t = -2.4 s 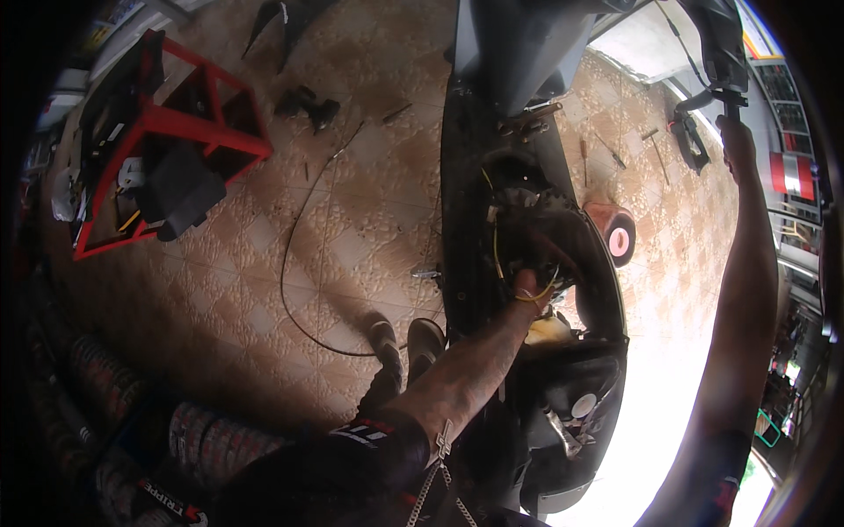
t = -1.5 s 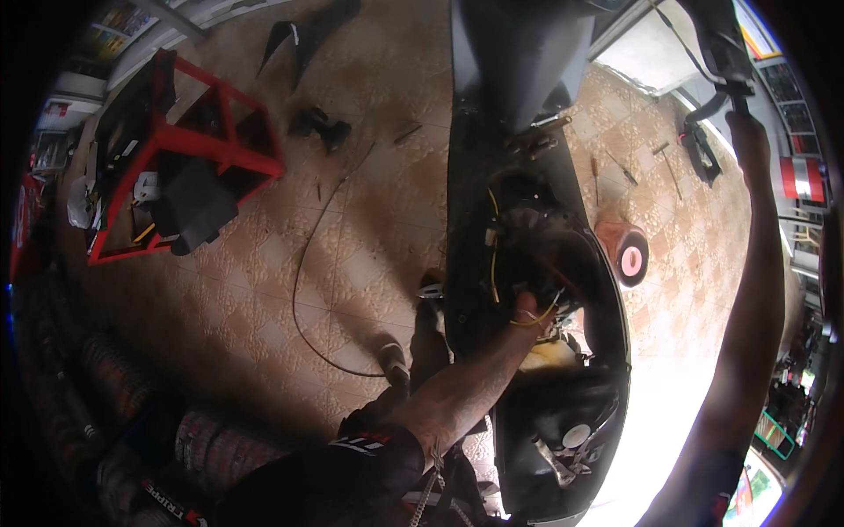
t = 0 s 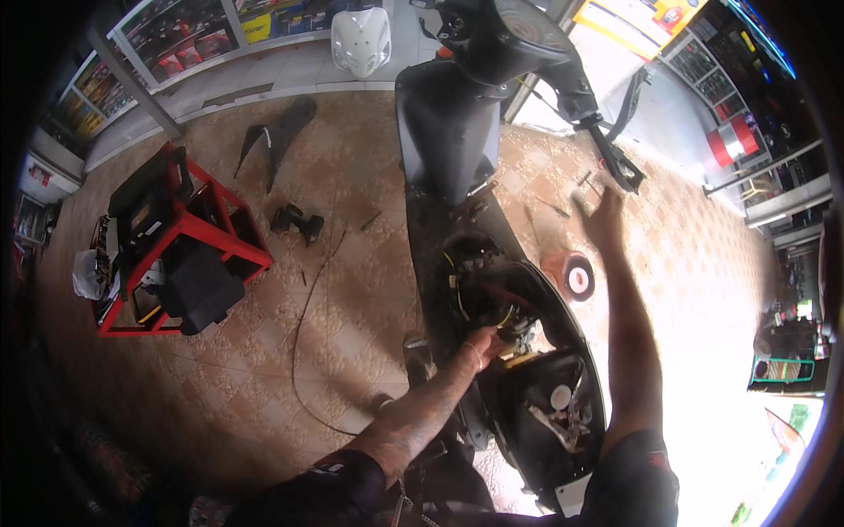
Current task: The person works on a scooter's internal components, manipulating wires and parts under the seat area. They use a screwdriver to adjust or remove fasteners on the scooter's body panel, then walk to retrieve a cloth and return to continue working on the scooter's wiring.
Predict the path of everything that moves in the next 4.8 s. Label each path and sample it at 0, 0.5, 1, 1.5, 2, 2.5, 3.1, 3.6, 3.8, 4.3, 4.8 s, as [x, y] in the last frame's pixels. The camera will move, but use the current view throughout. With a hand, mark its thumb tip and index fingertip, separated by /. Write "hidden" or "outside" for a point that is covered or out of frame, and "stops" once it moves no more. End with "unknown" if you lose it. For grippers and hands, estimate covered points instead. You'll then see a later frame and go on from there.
left hand: [496, 320]/[501, 328] [416, 357]/[417, 359] [347, 393]/[343, 392] [327, 412]/[326, 412] [348, 441]/[322, 420] [349, 454]/[321, 436] [360, 441]/[327, 423] [364, 440]/[330, 421] [362, 453]/[327, 434] [350, 463]/[319, 441] [357, 466]/[325, 448]
right hand: [574, 206]/[607, 183] [540, 445]/[570, 419] [589, 434]/[607, 424] [595, 424]/[599, 414] [601, 413]/[606, 402] [601, 421]/[608, 408] [598, 440]/[607, 425] [597, 441]/[606, 420] [603, 428]/[610, 409] [600, 429]/[602, 413] [603, 430]/[600, 425]

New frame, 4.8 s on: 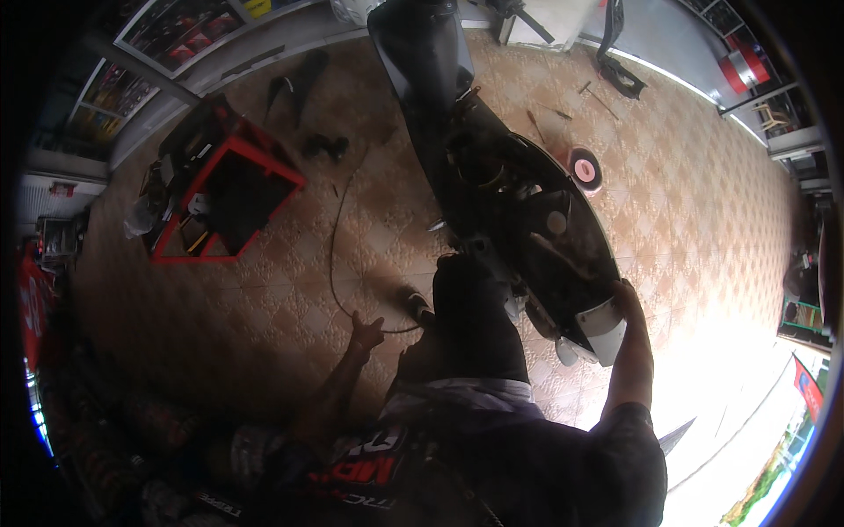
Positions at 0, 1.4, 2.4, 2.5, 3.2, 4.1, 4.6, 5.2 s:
black scooter with open seat compartment: [488, 163] [488, 163] [508, 170] [510, 168] [512, 180] [507, 181] [499, 170] [499, 170]
left hand: [382, 321]/[355, 313] [384, 333]/[358, 325] [518, 266]/[502, 260] [519, 264]/[505, 258] [508, 275]/[485, 261] [479, 301]/[453, 277] [394, 312]/[376, 293] [355, 314]/[338, 302]
right hand: [613, 285]/[611, 283] [613, 276]/[613, 275] [611, 290]/[616, 266] [609, 292]/[617, 266] [583, 324]/[595, 303] [583, 319]/[591, 299] [585, 317]/[595, 294] [582, 322]/[595, 305]

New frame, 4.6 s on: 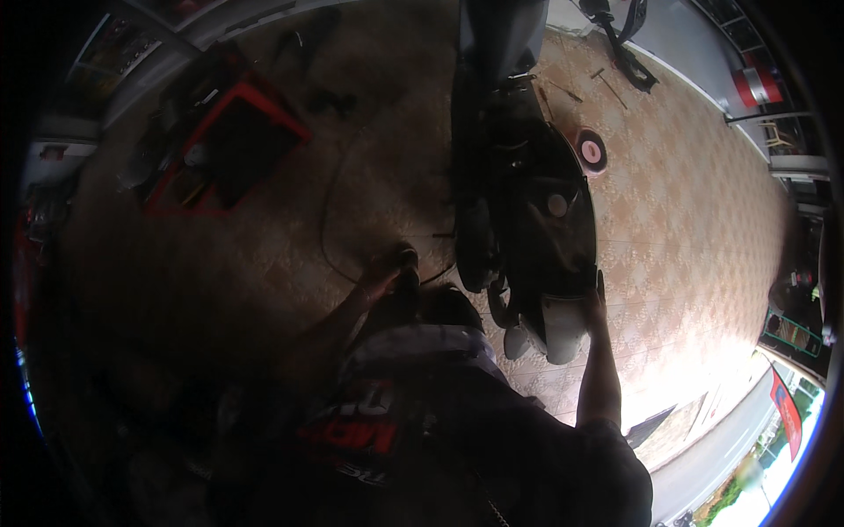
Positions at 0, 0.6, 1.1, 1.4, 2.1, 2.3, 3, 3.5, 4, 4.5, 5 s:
left hand: [403, 269]/[383, 249] [358, 271]/[340, 258] [372, 273]/[350, 251] [367, 278]/[342, 258] [373, 261]/[354, 240] [366, 265]/[340, 242] [360, 268]/[364, 261] [382, 252]/[348, 239] [369, 275]/[353, 248] [358, 268]/[342, 252] [389, 238]/[372, 221]
right hand: [588, 290]/[600, 268] [586, 295]/[598, 280] [588, 293]/[591, 287] [588, 296]/[582, 297] [583, 295]/[584, 300] [588, 291]/[588, 294] [587, 294]/[584, 294] [581, 296]/[587, 290] [590, 293]/[591, 284] [589, 294]/[589, 291] [625, 191]/[642, 181]

